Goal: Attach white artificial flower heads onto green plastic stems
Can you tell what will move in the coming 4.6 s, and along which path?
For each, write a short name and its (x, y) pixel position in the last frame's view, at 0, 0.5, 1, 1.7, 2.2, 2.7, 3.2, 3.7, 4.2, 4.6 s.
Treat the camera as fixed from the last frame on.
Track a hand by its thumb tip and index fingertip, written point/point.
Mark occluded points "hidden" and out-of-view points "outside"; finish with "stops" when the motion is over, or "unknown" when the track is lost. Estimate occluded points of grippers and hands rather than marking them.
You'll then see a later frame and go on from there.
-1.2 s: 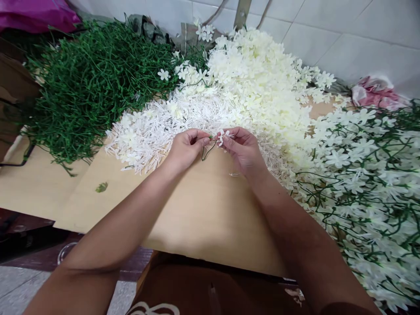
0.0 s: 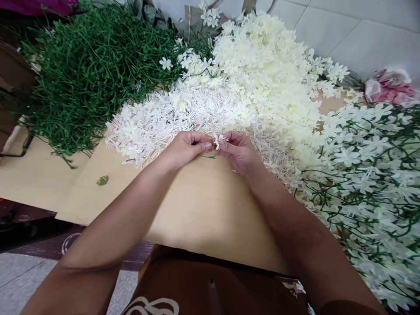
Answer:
green plastic stem: (208, 155) (207, 157) (204, 160) (208, 159) (206, 160) (200, 165) (193, 152) (197, 149) (201, 147) (202, 147)
white flower head: (218, 141) (215, 146) (212, 152) (218, 149) (214, 152) (212, 156) (208, 146) stops
left hand: (216, 147)/(212, 148) (213, 149)/(207, 152) (210, 154)/(205, 155) (216, 149)/(214, 155) (214, 152)/(208, 158) (211, 156)/(205, 162) (196, 142)/(194, 149) (202, 135)/(208, 135) stops
right hand: (218, 143)/(222, 142) (210, 150)/(219, 148) (203, 157)/(217, 153) (212, 154)/(219, 148) (206, 161)/(219, 154) (208, 161)/(218, 156) (213, 130)/(208, 132) (240, 111)/(240, 106) (249, 202)/(246, 204) (243, 156)/(240, 152)

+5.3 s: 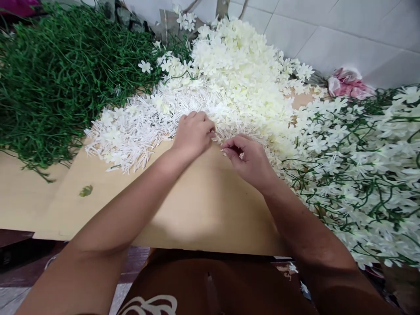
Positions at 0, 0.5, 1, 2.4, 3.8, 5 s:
green plastic stem: hidden hidden hidden hidden (181, 150) (194, 151)
white flower head: hidden hidden hidden hidden (194, 144) (202, 154)
small white plastic stamen: (224, 152) (213, 129) (208, 133) (208, 134) hidden hidden
left hand: (212, 132)/(213, 134) (201, 133)/(203, 131) (202, 136)/(203, 133) (200, 138)/(202, 134) (187, 134)/(183, 134) (199, 141)/(199, 144)
right hand: (227, 149)/(223, 151) (213, 130)/(215, 130) (210, 137)/(212, 141) (209, 135)/(213, 141) (208, 135)/(215, 136) (205, 138)/(211, 140)

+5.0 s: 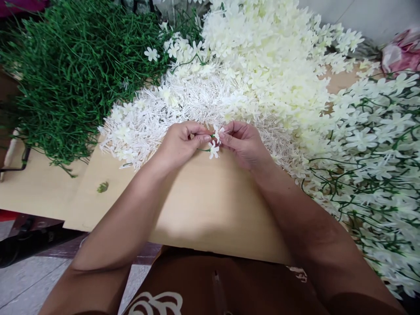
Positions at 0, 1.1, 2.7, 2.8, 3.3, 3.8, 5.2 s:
left hand: (210, 137)/(210, 140) (215, 135)/(211, 149) (222, 138)/(219, 147) (222, 138)/(219, 147) (221, 139)/(215, 149) (224, 139)/(217, 145) (217, 137)/(219, 146)
right hand: (218, 135)/(223, 137) (218, 136)/(223, 136) outside (287, 85)/(282, 90) (233, 122)/(230, 108) (371, 95)/(380, 84) (270, 104)/(265, 103)

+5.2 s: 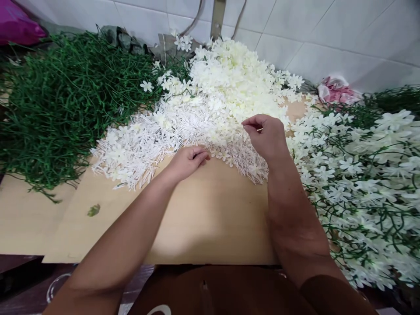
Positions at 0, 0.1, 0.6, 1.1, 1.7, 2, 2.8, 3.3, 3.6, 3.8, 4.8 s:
small white plastic stamen: hidden hidden (211, 148) (202, 143) (203, 152) (198, 157) (186, 175) (187, 175) (187, 172) (186, 171) (189, 165)
pile of white plastic stamens: (174, 133) (174, 133) (174, 133) (174, 133) (174, 133) (180, 135) (193, 135) (195, 136) (194, 135) (194, 134) (189, 132)
left hand: (208, 154)/(210, 162) (208, 154)/(210, 160) (211, 147)/(207, 147) (198, 144)/(198, 145) (187, 149)/(189, 152) (123, 147)/(103, 137) (91, 146)/(61, 137) (157, 118)/(131, 108) (135, 167)/(109, 150) (158, 166)/(137, 151) (141, 124)/(144, 130)
right hand: (247, 127)/(243, 126) (248, 128)/(243, 125) (209, 144)/(213, 143) (228, 132)/(232, 120) (209, 152)/(209, 152) (200, 158)/(200, 159) (186, 175)/(188, 179) (188, 174)/(189, 175) (188, 171)/(190, 173) (186, 172)/(189, 172) (188, 164)/(193, 165)

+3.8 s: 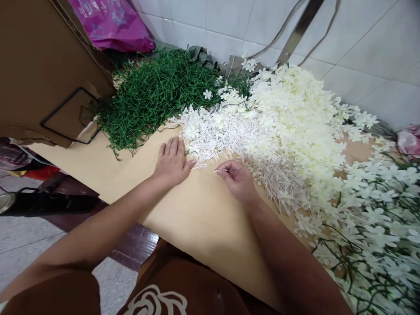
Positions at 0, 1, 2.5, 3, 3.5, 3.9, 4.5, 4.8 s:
white flower head: hidden (193, 116) (234, 158) (232, 161) (276, 150) (377, 137) (379, 139) (281, 151)
small white plastic stamen: (217, 171) (222, 167) (238, 161) (237, 164) hidden hidden hidden hidden
pile of white plastic stamens: (236, 142) (235, 138) (235, 138) (235, 138) (230, 136) (238, 135) (243, 129) (240, 130)
left hand: (194, 159)/(182, 142) (197, 122)/(196, 126) (242, 164)/(234, 167) (240, 165)/(231, 161) (224, 184)/(224, 157) (276, 183)/(275, 160) (267, 116)/(269, 107) (261, 119)/(256, 97)
right hand: (218, 172)/(219, 173) (223, 166)/(225, 168) (236, 160)/(237, 162) (234, 163)/(235, 166) (277, 148)/(284, 150) (380, 138)/(387, 145) (384, 139)/(389, 146) (282, 149)/(287, 152)

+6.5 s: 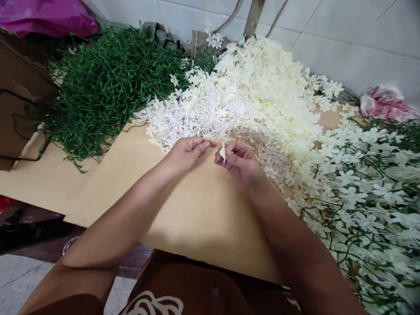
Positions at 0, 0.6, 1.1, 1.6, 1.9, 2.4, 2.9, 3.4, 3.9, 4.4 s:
white flower head: (223, 152) (222, 146) (218, 146) (224, 147) (223, 148) (216, 152) (214, 156) (213, 160) (218, 155) (216, 156)
green plastic stem: hidden (205, 147) (204, 148) (201, 169) (200, 164) (212, 155) stops
left hand: (215, 144)/(213, 155) (222, 153)/(214, 152) (217, 152)/(210, 155) (210, 153)/(221, 155) (211, 152)/(214, 160) (212, 158)/(211, 166) (208, 163)/(209, 168) (208, 165)/(208, 169) (209, 155)/(211, 162) (214, 155)/(211, 164)
right hand: (225, 154)/(228, 156) (222, 149)/(228, 149) (218, 150)/(221, 153) (224, 149)/(228, 151) (223, 149)/(226, 150) (214, 154)/(221, 156) (211, 158)/(218, 159) (213, 162)/(215, 163) (216, 154)/(221, 154) (210, 158)/(219, 157)

